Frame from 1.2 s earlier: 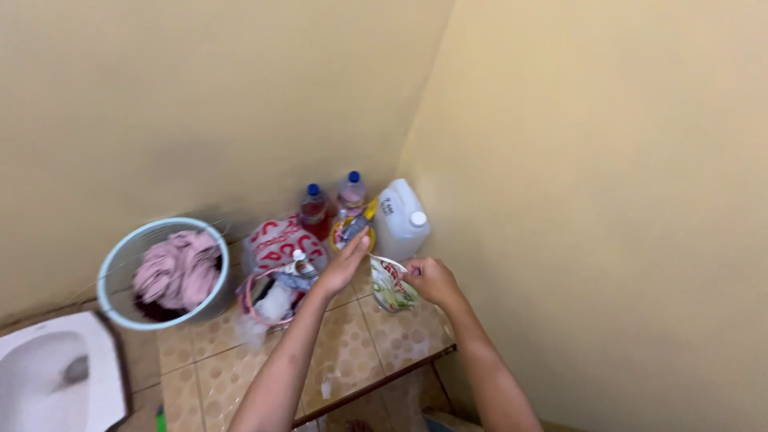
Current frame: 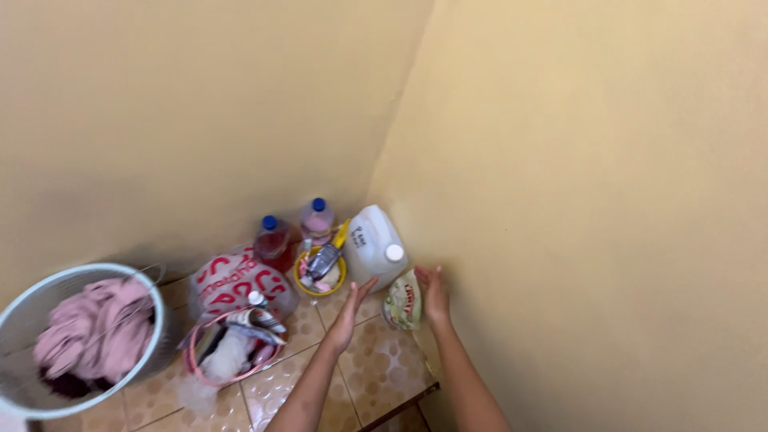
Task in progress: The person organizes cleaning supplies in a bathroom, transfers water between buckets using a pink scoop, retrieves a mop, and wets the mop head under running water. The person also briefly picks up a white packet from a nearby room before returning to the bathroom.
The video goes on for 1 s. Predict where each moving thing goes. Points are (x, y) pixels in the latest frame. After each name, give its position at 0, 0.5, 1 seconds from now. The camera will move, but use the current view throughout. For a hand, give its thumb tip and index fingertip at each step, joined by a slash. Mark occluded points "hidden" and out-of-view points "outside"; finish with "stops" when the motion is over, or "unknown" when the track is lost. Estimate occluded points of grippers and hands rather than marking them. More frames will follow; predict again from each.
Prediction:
left hand: (351, 285)/(376, 278) outside outside
right hand: (439, 269)/(415, 268) (220, 332)/(183, 354) outside

